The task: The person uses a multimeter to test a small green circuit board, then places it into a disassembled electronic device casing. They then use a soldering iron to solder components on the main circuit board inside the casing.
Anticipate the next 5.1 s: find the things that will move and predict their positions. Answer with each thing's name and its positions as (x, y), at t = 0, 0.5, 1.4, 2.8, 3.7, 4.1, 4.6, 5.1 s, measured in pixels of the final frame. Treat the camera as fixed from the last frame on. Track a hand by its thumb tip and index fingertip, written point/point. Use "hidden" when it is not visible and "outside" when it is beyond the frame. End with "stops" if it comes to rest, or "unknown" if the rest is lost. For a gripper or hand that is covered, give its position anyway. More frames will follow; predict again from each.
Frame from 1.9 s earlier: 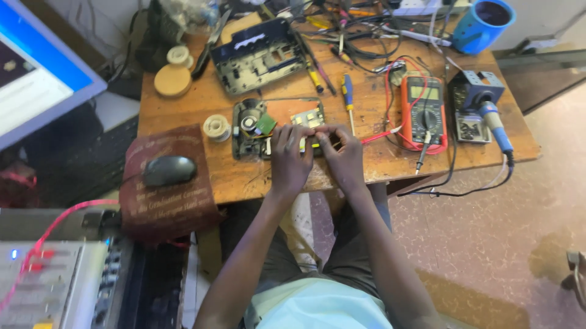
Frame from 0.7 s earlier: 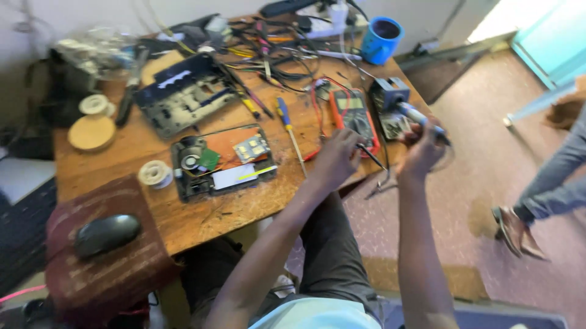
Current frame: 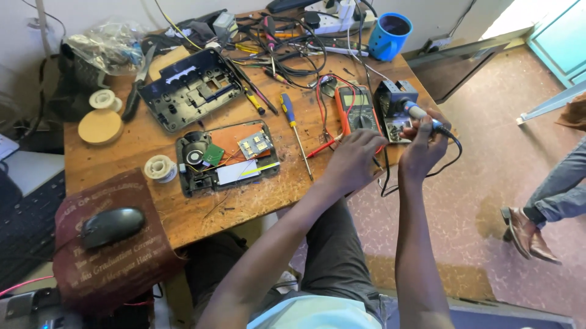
blue and grey soldering iron: (420, 114) (426, 114) (432, 129) (300, 151) (304, 150) (310, 151) (308, 166) (302, 165)
left hand: (380, 171)/(386, 145) (383, 168)/(392, 149) (382, 169)/(396, 148) (250, 160)/(252, 152) (253, 139)/(255, 136) (267, 151)/(264, 148) (251, 144)/(250, 143) (248, 144)/(248, 143)
right hand: (429, 116)/(429, 112) (434, 116)/(435, 110) (462, 143)/(450, 141) (325, 157)/(317, 150) (325, 156)/(319, 147) (331, 158)/(324, 148) (333, 168)/(324, 161) (326, 167)/(319, 161)

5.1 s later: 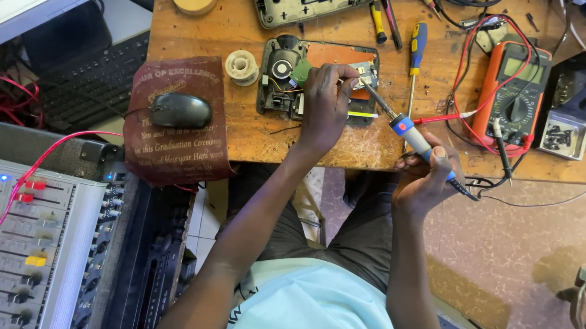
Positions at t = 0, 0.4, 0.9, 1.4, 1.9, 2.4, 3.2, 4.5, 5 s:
right hand: (439, 150)/(429, 137) (440, 153)/(429, 139) (441, 152)/(430, 139) (440, 152)/(429, 138) (446, 143)/(436, 129) (441, 149)/(428, 139) (441, 159)/(430, 149) stops

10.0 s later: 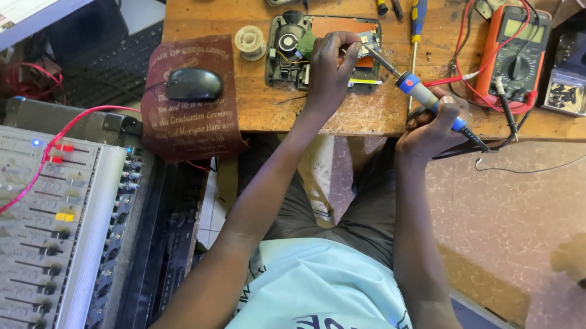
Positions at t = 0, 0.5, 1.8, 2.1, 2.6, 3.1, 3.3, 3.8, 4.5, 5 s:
blue and grey soldering iron: (418, 92) (420, 93) (427, 90) (429, 100) (430, 111) (425, 111) (415, 111) (427, 108) (434, 70) (452, 62)
thin yellow strip: (363, 81) (363, 81) (363, 81) (363, 81) (363, 81) (363, 81) (363, 81) (363, 81) (363, 81) (392, 56)
left hand: (357, 45)/(358, 45) (359, 46)/(360, 46) (357, 49)/(358, 47) (370, 58)/(366, 59) (361, 70)/(363, 75) (346, 70)/(346, 71) (340, 73)/(342, 72) (351, 74)/(352, 72) (350, 79)/(359, 70) (386, 55)/(379, 57)
right hand: (448, 104)/(434, 97) (447, 104)/(435, 98) (457, 109)/(444, 96) (455, 117)/(445, 105) (457, 125)/(449, 118) (454, 122)/(441, 112) (442, 120)/(431, 112) (459, 119)/(441, 113) (461, 92)/(452, 76) (475, 89)/(469, 73)

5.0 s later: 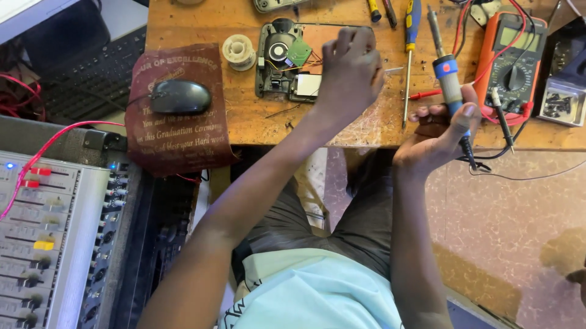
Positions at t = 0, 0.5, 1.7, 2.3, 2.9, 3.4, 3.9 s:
blue and grey soldering iron: (449, 80) (455, 82) (428, 93) (418, 115) (410, 123) (402, 114) (398, 112)
left hand: (380, 69)/(373, 72) (384, 76)/(377, 69) (348, 88)/(348, 80) (351, 90)/(350, 84) (340, 81)/(339, 78) (338, 67)/(341, 55) (342, 67)/(343, 66)
right hand: (473, 111)/(465, 91) (479, 113)/(473, 93) (468, 114)/(448, 97) (446, 125)/(436, 125) (440, 132)/(432, 135) (426, 120)/(422, 128) (423, 120)/(419, 128)

